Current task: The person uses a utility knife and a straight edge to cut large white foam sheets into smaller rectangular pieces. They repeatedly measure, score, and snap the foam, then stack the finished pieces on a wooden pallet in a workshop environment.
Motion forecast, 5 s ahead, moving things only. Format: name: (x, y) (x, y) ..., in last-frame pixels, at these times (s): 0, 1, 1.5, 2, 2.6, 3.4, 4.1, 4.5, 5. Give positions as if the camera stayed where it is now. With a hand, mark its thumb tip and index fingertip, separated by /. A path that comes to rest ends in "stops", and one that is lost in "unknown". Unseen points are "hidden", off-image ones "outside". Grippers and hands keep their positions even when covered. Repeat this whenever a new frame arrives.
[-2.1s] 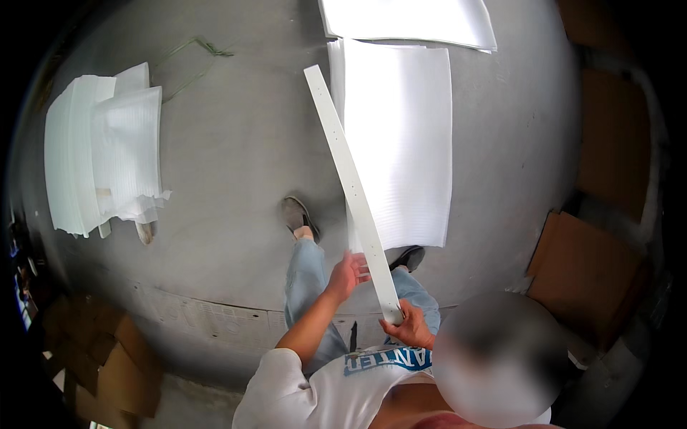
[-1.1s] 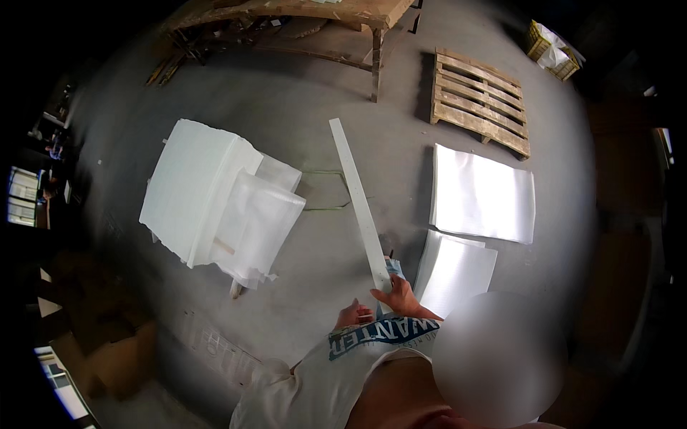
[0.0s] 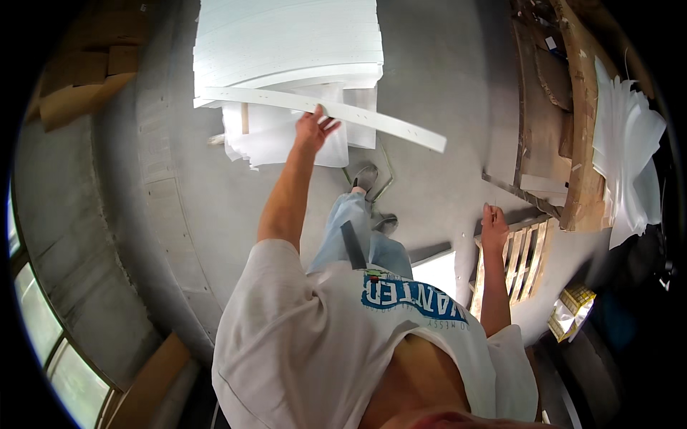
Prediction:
long narrow white board: (325, 108) (301, 81) (302, 77) (302, 77) hidden hidden hidden hidden hidden
yellow-handled knife: hidden (423, 253) (437, 226) (532, 244) (574, 176) hidden hidden hidden hidden
stack of white foam sheets: (355, 317) (355, 317) (355, 317) (355, 317) (355, 317) (355, 317) (355, 317) (338, 295) (347, 322)
left hand: (319, 105)/(323, 105) (273, 85)/(278, 94) (322, 137)/(321, 145) (488, 211)/(481, 211) (573, 176)/(569, 176) (486, 129)/(484, 123) (381, 306)/(383, 291) (368, 287)/(382, 284) (362, 322)/(363, 314)
right hand: (479, 210)/(482, 212) (420, 252)/(420, 256) (439, 227)/(427, 233) (537, 244)/(529, 237) (513, 260)/(506, 254) (386, 274)/(378, 268) (336, 305)/(325, 287) (332, 288)/(329, 275) (322, 305)/(326, 299)

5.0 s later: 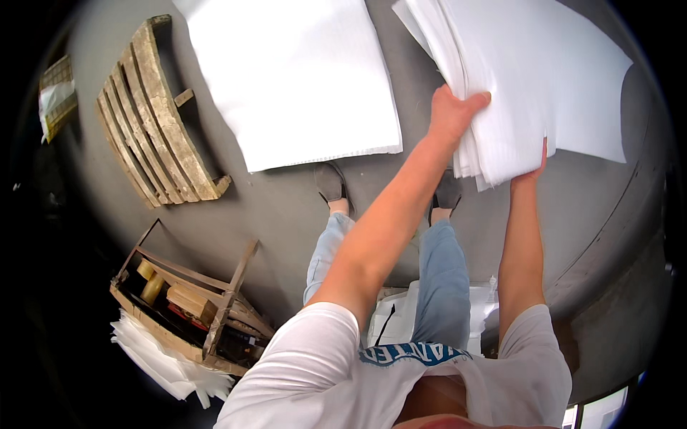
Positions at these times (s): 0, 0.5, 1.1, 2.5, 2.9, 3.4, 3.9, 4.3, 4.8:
stack of white foam sheets: (521, 86) hidden (111, 136) (221, 102) (180, 105) (157, 203) (126, 422) outside (136, 373)

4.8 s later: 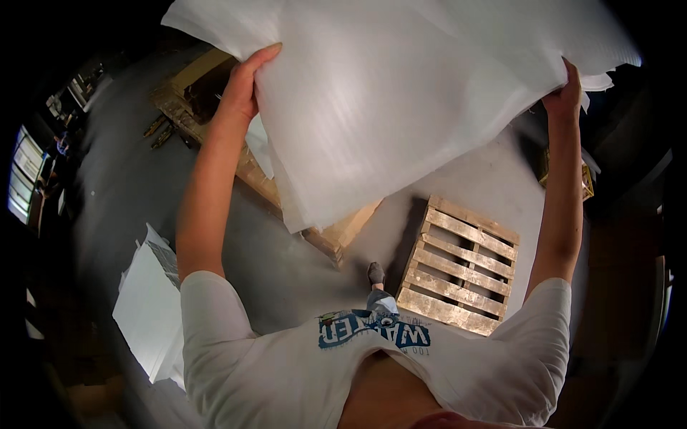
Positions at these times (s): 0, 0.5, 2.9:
stack of white foam sheets: (397, 86) (301, 84) (98, 134)
left hand: (274, 53)/(281, 54) (253, 65)/(259, 68) (238, 319)/(243, 324)
right hand: (561, 62)/(550, 53) (410, 20)/(407, 25) (100, 151)/(102, 109)

